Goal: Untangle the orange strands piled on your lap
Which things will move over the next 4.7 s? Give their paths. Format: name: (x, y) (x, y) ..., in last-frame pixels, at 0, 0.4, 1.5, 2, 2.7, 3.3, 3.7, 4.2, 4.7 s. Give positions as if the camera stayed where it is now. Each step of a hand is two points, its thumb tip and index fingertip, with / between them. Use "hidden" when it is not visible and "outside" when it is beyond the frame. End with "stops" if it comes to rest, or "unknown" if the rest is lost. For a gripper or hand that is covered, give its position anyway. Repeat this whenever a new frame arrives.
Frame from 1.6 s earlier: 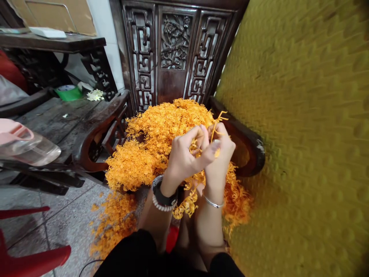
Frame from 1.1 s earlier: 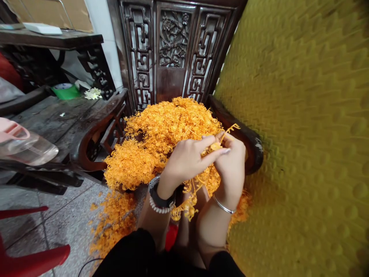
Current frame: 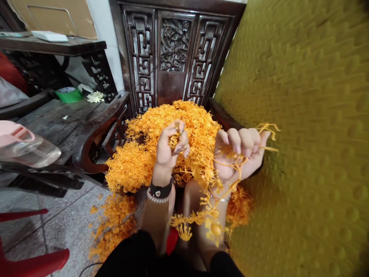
orange branching plastic flower sprig: (225, 185) (227, 181) (217, 194) (206, 160) (223, 206) (227, 174) (217, 183) (214, 174) (203, 166)
left hand: (178, 127)/(182, 132) (239, 161)/(211, 151) (215, 148)/(201, 171) (200, 131)/(191, 151) (167, 121)/(170, 148) (162, 128)/(165, 137) (193, 133)/(201, 140) (203, 140)/(195, 154) (171, 120)/(176, 134)
right hand: (273, 130)/(253, 152) (266, 131)/(264, 125) unknown

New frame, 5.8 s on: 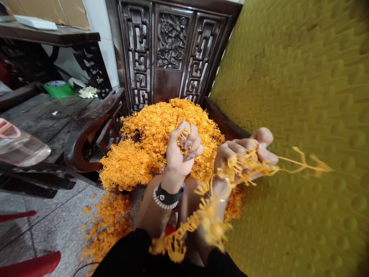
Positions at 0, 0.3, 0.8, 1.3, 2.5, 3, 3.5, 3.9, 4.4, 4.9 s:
orange branching plastic flower sprig: (234, 173) (231, 162) (218, 162) (213, 169) (211, 166) (211, 166) (203, 165) (196, 176) (219, 183) (210, 183)
left hand: (189, 122)/(186, 143) (203, 127)/(210, 124) (220, 146)/(209, 142) (188, 124)/(186, 149) (206, 132)/(200, 144) (193, 124)/(193, 136) (188, 120)/(188, 132) (210, 137)/(199, 149) (187, 122)/(194, 131) (232, 161)/(218, 158)
right hand: (257, 145)/(261, 151) (253, 135)/(257, 145) (225, 130)/(227, 135) (227, 136)/(221, 137) (224, 132)/(232, 127) (246, 126)/(238, 123) (339, 166)/(285, 163) (206, 136)/(206, 153) (261, 123)/(246, 146) (253, 127)/(239, 145)

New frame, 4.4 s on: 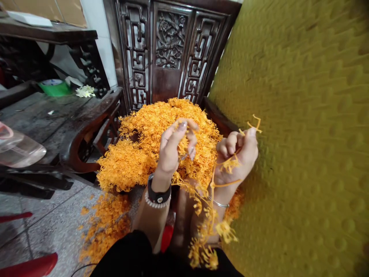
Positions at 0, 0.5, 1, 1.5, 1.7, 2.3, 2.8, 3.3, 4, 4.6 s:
orange branching plastic flower sprig: (218, 185) (209, 184) (228, 195) (230, 195) (233, 200) (244, 198) (250, 193) (245, 186) (232, 195) (260, 113)
left hand: (186, 122)/(192, 131) (231, 162)/(217, 159) (183, 120)/(184, 138) (214, 167)/(213, 169) (225, 191)/(213, 181) (219, 152)/(202, 159) (117, 150)/(115, 148) (124, 158)/(117, 146) (231, 194)/(217, 180) (246, 119)/(238, 128)
right hand: (261, 124)/(245, 146) (253, 127)/(238, 146) (252, 129)/(247, 141) (268, 136)/(259, 149) (269, 141)/(259, 151) (266, 148)/(262, 161) (262, 151)/(268, 160) (255, 147)/(256, 158) (265, 144)/(256, 149) (239, 143)/(233, 137)

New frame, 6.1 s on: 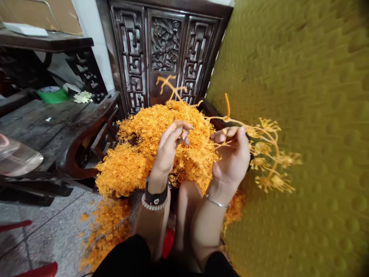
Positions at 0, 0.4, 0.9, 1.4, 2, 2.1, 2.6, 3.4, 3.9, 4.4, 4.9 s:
orange branching plastic flower sprig: (239, 131) (233, 130) (212, 126) (216, 132) (233, 152) (227, 149) (211, 144) (246, 143) (248, 168) (256, 166) (256, 166)
left hand: (182, 127)/(192, 127) (207, 161)/(205, 152) (195, 131)/(189, 145) (167, 124)/(174, 143) (184, 129)/(187, 140) (198, 133)/(195, 144) (194, 132)/(203, 145) (191, 129)/(197, 131) (192, 130)/(197, 138) (176, 123)/(174, 144) (191, 131)/(197, 134)
right hand: (244, 126)/(230, 136) (253, 130)/(243, 132) (202, 132)/(201, 143) (223, 128)/(218, 146) (218, 126)/(213, 132) (215, 126)/(213, 132) (219, 126)/(216, 135) (247, 128)/(226, 128) (233, 128)/(215, 123) (236, 128)/(217, 122) (242, 128)/(215, 117)

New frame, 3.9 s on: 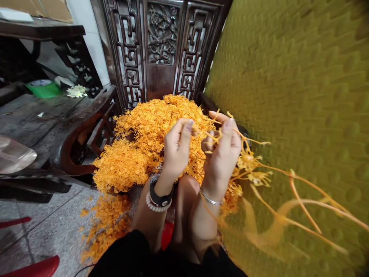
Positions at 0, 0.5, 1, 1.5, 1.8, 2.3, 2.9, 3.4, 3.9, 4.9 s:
orange branching plastic flower sprig: (248, 162) (256, 159) (256, 159) (251, 145) (255, 148) (240, 130) (247, 154) (239, 167) (242, 155) (215, 145)
left hand: (190, 123)/(195, 132) (174, 115)/(172, 138) (190, 124)/(196, 127) (215, 142)/(209, 154) (208, 136)/(203, 157) (187, 120)/(194, 118) (211, 143)/(195, 148) (226, 154)/(214, 164) (224, 151)/(236, 152) (194, 130)/(184, 148)
right hand: (233, 120)/(214, 116) (236, 120)/(216, 115) (243, 120)/(215, 109) (230, 122)/(207, 112) (254, 128)/(241, 128) (219, 149)/(211, 181) (311, 187)/(243, 179) (303, 216)/(237, 188) (256, 144)/(231, 153) (195, 134)/(201, 156)

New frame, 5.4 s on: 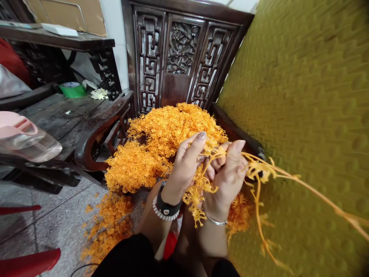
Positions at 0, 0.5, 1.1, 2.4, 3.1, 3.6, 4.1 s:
orange branching plastic flower sprig: (236, 162) (240, 162) (235, 159) (243, 159) (263, 168) (274, 220) hidden
left hand: (203, 134)/(205, 146) (195, 128)/(204, 141) (198, 132)/(201, 154) (205, 129)/(213, 143) (219, 144)/(200, 162) (242, 165)/(239, 198) (225, 171)/(223, 188)
right hand: (239, 141)/(223, 160) (248, 141)/(226, 165) (235, 137)/(227, 164) (273, 137)/(244, 163) (261, 144)/(250, 173) unknown

